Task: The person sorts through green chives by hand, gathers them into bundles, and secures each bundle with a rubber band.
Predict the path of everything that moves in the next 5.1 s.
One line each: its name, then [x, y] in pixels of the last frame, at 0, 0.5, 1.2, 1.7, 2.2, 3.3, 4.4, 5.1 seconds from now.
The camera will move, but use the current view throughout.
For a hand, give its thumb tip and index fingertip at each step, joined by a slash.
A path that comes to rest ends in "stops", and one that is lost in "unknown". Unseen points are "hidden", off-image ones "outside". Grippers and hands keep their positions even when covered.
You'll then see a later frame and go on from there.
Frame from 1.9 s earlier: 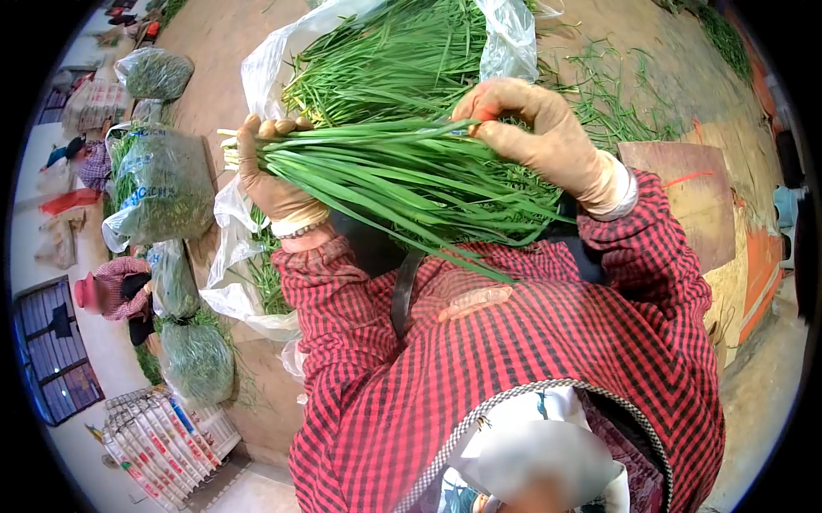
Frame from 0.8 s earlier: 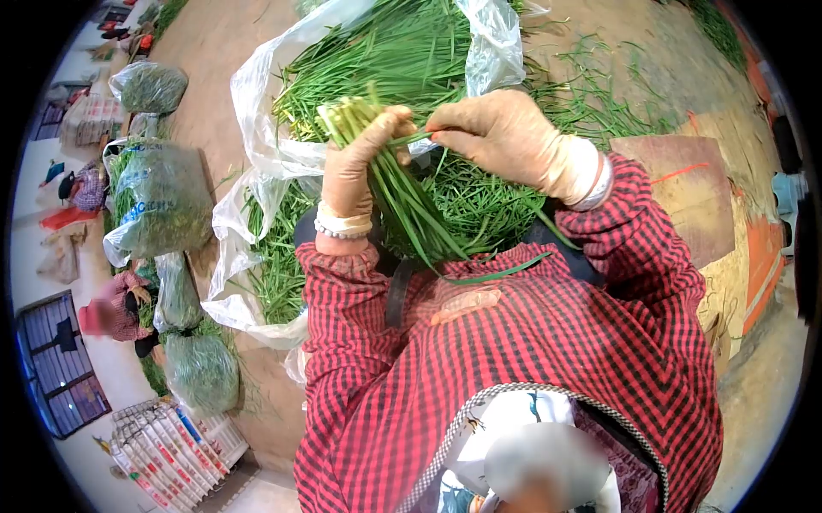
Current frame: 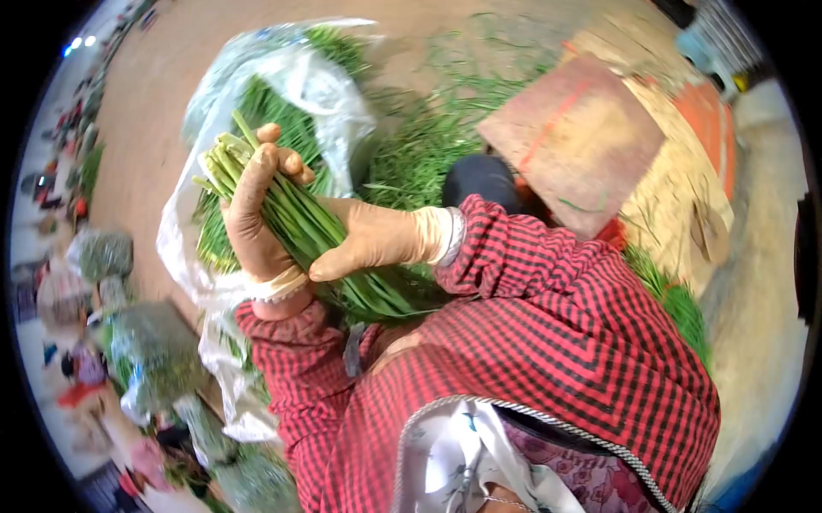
bunch of green chives: [306, 224] [607, 104] [562, 125] stops
bunch of green chives: hidden hidden hidden hidden hidden hidden [232, 252] [210, 210]
left hand: [262, 155]/[269, 127] [379, 230]/[384, 229] [439, 316]/[440, 315] [440, 308]/[444, 307] [408, 282]/[414, 283] [207, 232]/[200, 224] [185, 266]/[184, 259] [219, 269]/[214, 261]
right hand: [315, 278]/[280, 234] [583, 105]/[586, 76] [560, 291]/[554, 290] [535, 312]/[537, 311] [541, 254]/[543, 265] [240, 126]/[244, 110] [224, 266]/[210, 235] [211, 239]/[204, 220]

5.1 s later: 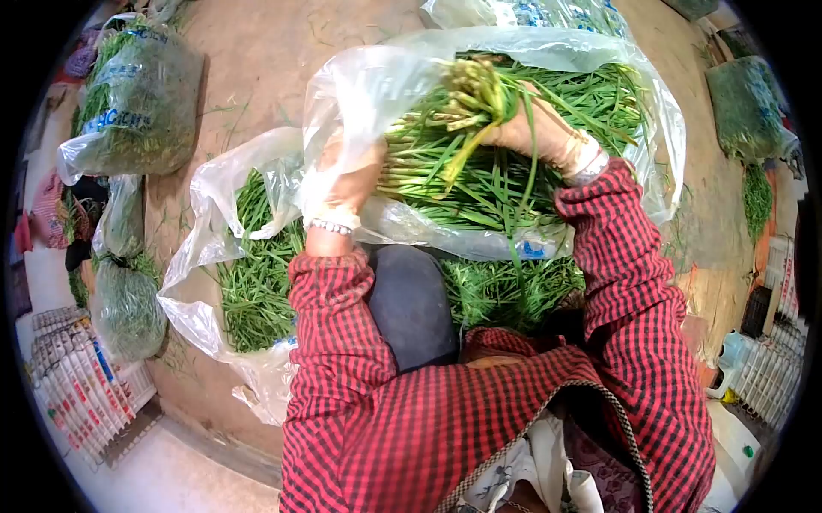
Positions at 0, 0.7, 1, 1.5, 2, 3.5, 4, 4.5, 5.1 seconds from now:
bunch of green chives: [501, 113] [649, 174] [779, 260] [649, 337] [597, 292] [580, 361] [525, 356] [534, 383] [541, 398]
left hand: [372, 142]/[365, 121] [467, 137]/[463, 117] [509, 170]/[495, 133] [673, 298]/[676, 298] [611, 281]/[614, 304] [522, 422]/[532, 392] [480, 416]/[485, 389] [484, 443]/[489, 417] [486, 455]/[502, 420]
right hand: [465, 139]/[457, 95] [670, 160]/[676, 134] unknown

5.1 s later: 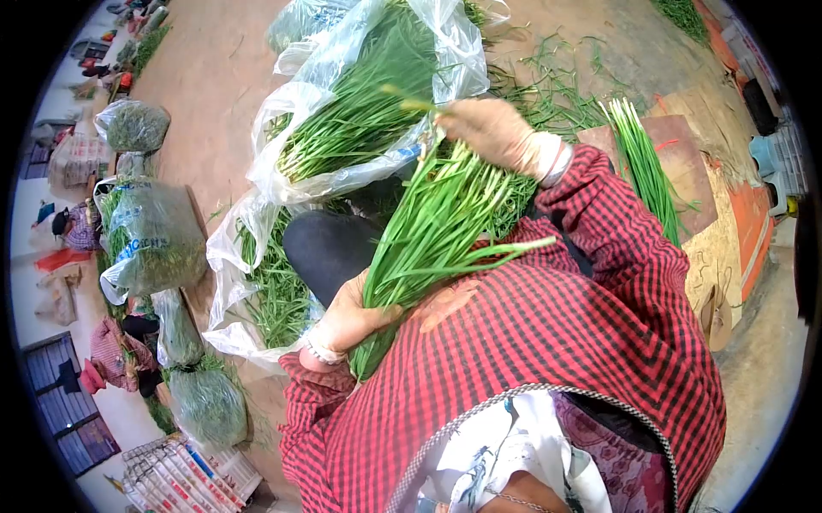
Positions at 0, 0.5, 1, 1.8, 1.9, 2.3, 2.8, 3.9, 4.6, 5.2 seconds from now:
bunch of green chives: [426, 231] [427, 242] [390, 229] [391, 244] [381, 241] [387, 241] [388, 246] [396, 265] [387, 256] [388, 256]
left hand: [405, 310]/[405, 270] [397, 309]/[402, 270] [339, 300]/[358, 243] [322, 296]/[341, 255] [319, 294]/[330, 255] [326, 285]/[345, 250] [329, 292]/[341, 252] [332, 276]/[341, 253] [327, 276]/[330, 252] [325, 283]/[338, 252]
right hand: [441, 124]/[448, 124] [446, 182]/[443, 171] [493, 148]/[499, 137] [464, 262]/[470, 257] [498, 246]/[500, 239] [420, 216]/[436, 200] [428, 226]/[438, 224] [399, 227]/[418, 215] [446, 240]/[422, 235] [443, 224]/[465, 222]

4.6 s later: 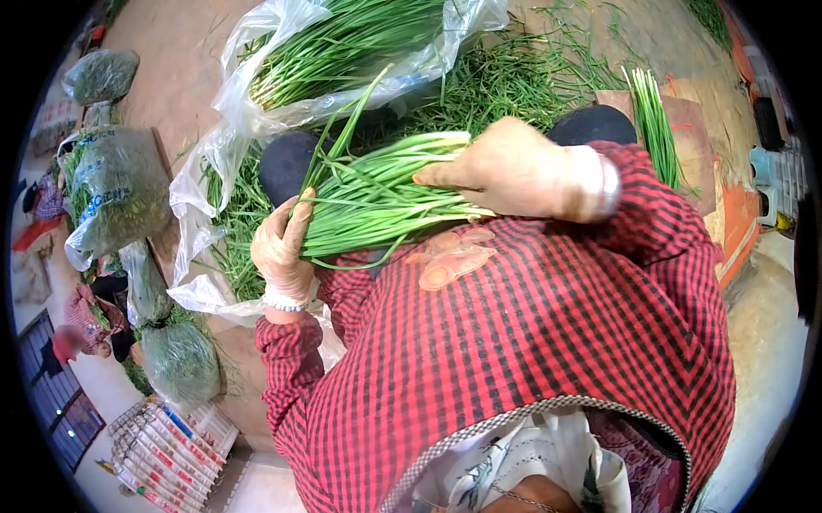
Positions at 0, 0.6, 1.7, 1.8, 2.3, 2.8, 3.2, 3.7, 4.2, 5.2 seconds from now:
bunch of green chives: [379, 199] [380, 199] [320, 141] [328, 139] [367, 140] [413, 161] [422, 167] [415, 164] [418, 168] [408, 164]
left hand: [304, 222]/[310, 194] [302, 230]/[320, 194] [318, 233]/[310, 206] [332, 228]/[327, 202] [371, 241]/[380, 212] [393, 255]/[394, 232] [397, 260]/[403, 230] [400, 255]/[403, 228] [406, 256]/[411, 222] [392, 252]/[393, 225]
right hand: [458, 187]/[427, 177] [460, 167]/[481, 168] [538, 107]/[533, 75] [516, 87]/[502, 75] [463, 68]/[454, 70] [471, 109]/[448, 66] [496, 98]/[491, 88] [458, 119]/[462, 72] [458, 103]/[456, 95] [454, 70]/[458, 62]

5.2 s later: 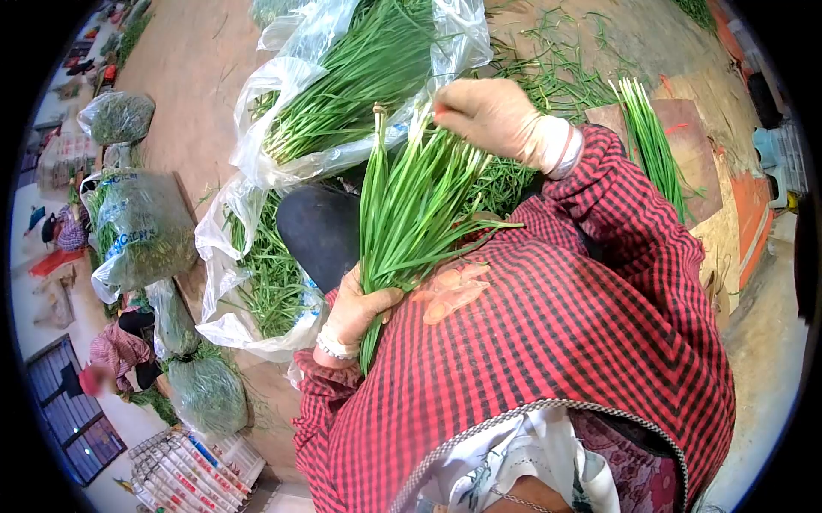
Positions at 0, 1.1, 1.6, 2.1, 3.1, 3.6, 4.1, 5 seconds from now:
bunch of green chives: [408, 212] [415, 206] [418, 209] [374, 182] [530, 95] [517, 142] [470, 158] [492, 189]
left hand: [400, 292]/[399, 267] [403, 288]/[403, 260] [406, 287]/[408, 263] [379, 276]/[379, 247] [374, 105]/[331, 69] [298, 105]/[312, 91] [416, 146]/[423, 102] [437, 118]/[454, 89]
right hand: [439, 120]/[443, 110] [447, 119]/[445, 126] [444, 132]/[445, 117] [546, 68]/[538, 71] [531, 138]/[515, 127] [535, 194]/[512, 163] [486, 204]/[497, 113] [348, 158]/[359, 111]

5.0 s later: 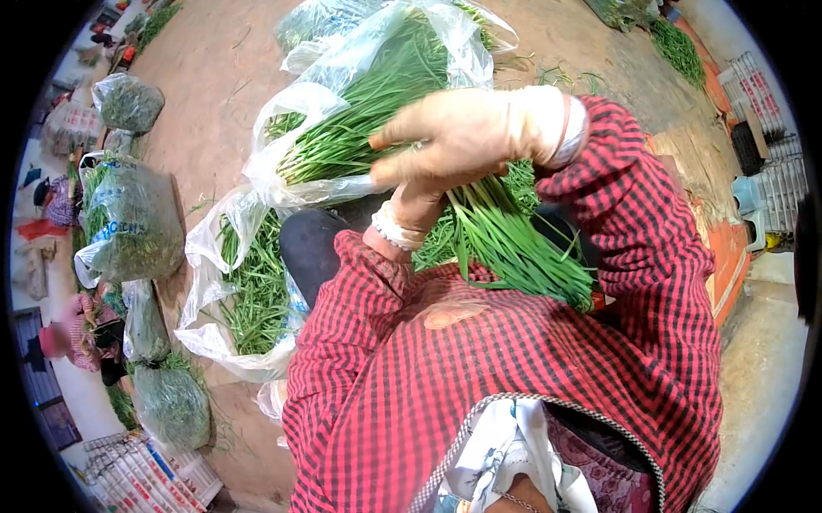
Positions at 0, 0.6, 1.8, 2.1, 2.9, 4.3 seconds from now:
bunch of green chives: [495, 224] [482, 223] [478, 176] [544, 158] [546, 184] [530, 183]
left hand: [456, 158]/[470, 134] [464, 162]/[474, 158] [438, 60]/[457, 53] [539, 118]/[521, 88] [435, 113]/[399, 88] [516, 161]/[504, 148]
right hand: [385, 177]/[390, 141] [434, 122]/[430, 126] [443, 181]/[441, 104] [528, 131]/[529, 102] [571, 138]/[557, 114] [531, 181]/[507, 156]

